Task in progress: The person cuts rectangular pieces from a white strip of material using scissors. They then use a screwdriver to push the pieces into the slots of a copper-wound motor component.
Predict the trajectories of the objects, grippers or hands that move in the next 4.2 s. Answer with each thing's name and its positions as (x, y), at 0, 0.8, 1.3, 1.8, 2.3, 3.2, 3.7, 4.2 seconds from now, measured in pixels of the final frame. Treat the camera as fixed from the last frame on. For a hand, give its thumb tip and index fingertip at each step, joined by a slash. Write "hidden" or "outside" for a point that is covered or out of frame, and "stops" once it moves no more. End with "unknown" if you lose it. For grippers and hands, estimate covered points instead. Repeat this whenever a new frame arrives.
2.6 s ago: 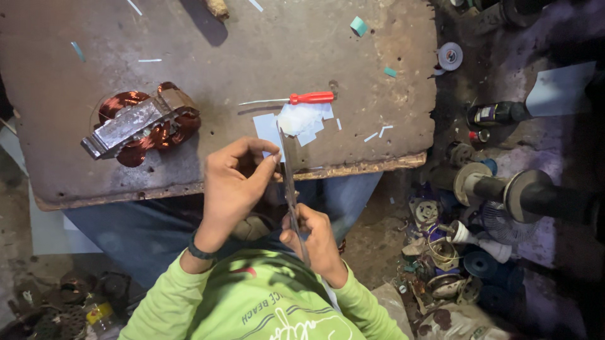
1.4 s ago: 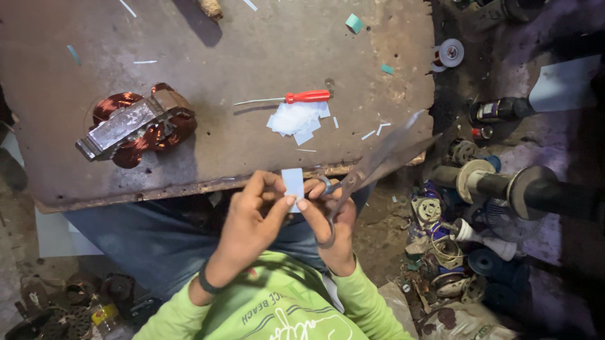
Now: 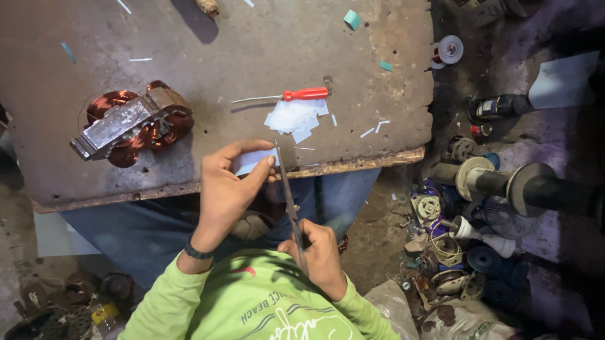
large metal scissors: (291, 208) (283, 200) (286, 185) (288, 183) (286, 184) (284, 187) (284, 186) (292, 187)
white paper strip: (256, 161) (249, 147) (254, 138) (255, 130) (262, 138) (263, 133) (265, 135) (266, 150)
left hand: (270, 158)/(272, 148) (264, 147)/(261, 134) (266, 139)/(265, 126) (259, 130)/(256, 119) (269, 140)/(268, 128) (262, 136)/(261, 124) (265, 141)/(266, 128) (264, 153)/(263, 139)
right hand: (280, 242)/(297, 245) (272, 236)/(287, 233) (271, 221)/(295, 224) (276, 218)/(293, 220) (272, 223)/(291, 221) (271, 226)/(289, 220) (269, 223)/(289, 222) (278, 221)/(292, 224)

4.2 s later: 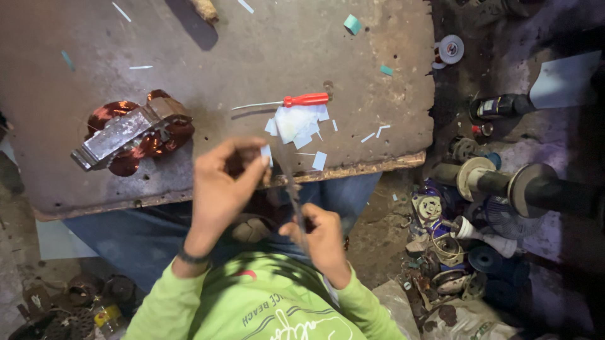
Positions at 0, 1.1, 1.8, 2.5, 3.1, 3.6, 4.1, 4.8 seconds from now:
large metal scissors: (293, 191) (368, 102) stops
pile of white paper pieces: (298, 124) (304, 121) (348, 107) (348, 109) (334, 111) stops
red-handled screwdriver: (289, 101) (289, 101) (391, 85) (381, 94) (386, 119) (301, 179) (279, 210) (278, 136)
copper-wound motor stator: (133, 132) (133, 132) (133, 132) (133, 132) (133, 132) (153, 111) (210, 148) (197, 149)
left hand: (264, 159)/(264, 144) (299, 154)/(293, 115) (344, 136)/(353, 96) (335, 138)/(346, 95) (308, 157)/(314, 125) (195, 112)/(142, 8) (209, 166)/(165, 93) (186, 195)/(159, 106)
right hand: (279, 225)/(293, 228) (336, 129)/(329, 98) (402, 101)/(404, 95) (386, 110)/(388, 102) (388, 136)/(385, 121) (311, 186)/(305, 172) (283, 213)/(283, 202) (286, 138)/(285, 120)

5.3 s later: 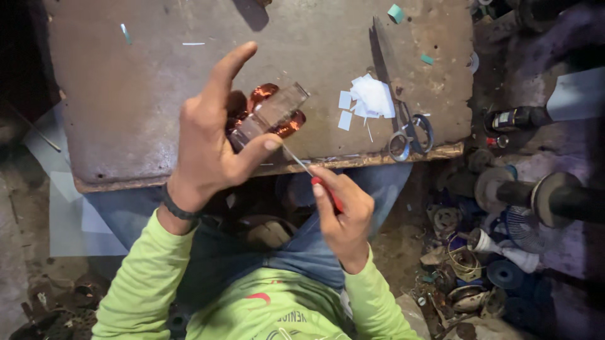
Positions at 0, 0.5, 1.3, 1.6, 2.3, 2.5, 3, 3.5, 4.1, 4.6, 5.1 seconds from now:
red-handled screwdriver: (315, 178) (299, 183) (290, 152) (272, 143) (304, 170) (341, 181) (328, 160) (313, 137) (359, 113) (310, 51) (310, 70)
copper-wound motor stator: (268, 115) (270, 113) (268, 92) (264, 98) (279, 85) (290, 85) (302, 79) (287, 81) (241, 109) (255, 111) (255, 111)
left hand: (282, 133)/(249, 49) (287, 135)/(259, 54) (274, 95)/(271, 62) (270, 78)/(268, 51) (290, 65)/(287, 50) (317, 81)/(305, 38) (335, 88)/(302, 20) (317, 78)/(313, 55) (220, 116)/(202, 72) (193, 53)/outside outside
right hand: (317, 183)/(316, 166) (301, 191)/(299, 171) (279, 137)/(278, 131) (271, 144)/(274, 143) (307, 175)/(308, 164) (343, 182)/(346, 171) (327, 164)/(332, 156) (301, 135)/(310, 134) (364, 127)/(365, 110) (314, 90)/(309, 44) (307, 117)/(305, 82)

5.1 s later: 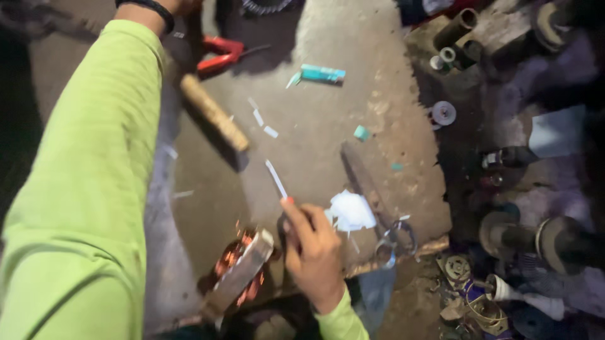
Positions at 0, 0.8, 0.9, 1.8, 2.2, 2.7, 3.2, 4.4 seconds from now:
red-handled screwdriver: (287, 201) (297, 184) (300, 172) (297, 179) (294, 178) (294, 189) stops
oval copper wire coil: hidden hidden hidden (65, 164) outside outside outside (305, 262)
left hand: (206, 10)/(198, 9) (204, 23)/(196, 24) (199, 26)/(190, 27) (57, 189)/(84, 190) outside/(99, 333) outside (230, 328)/(242, 339) (165, 268)/(174, 258)
right hand: (290, 226)/(286, 199) (292, 209)/(294, 186) (294, 196)/(296, 173) (295, 195)/(303, 173) (294, 200)/(301, 175) outside outside (318, 278)/(342, 254)

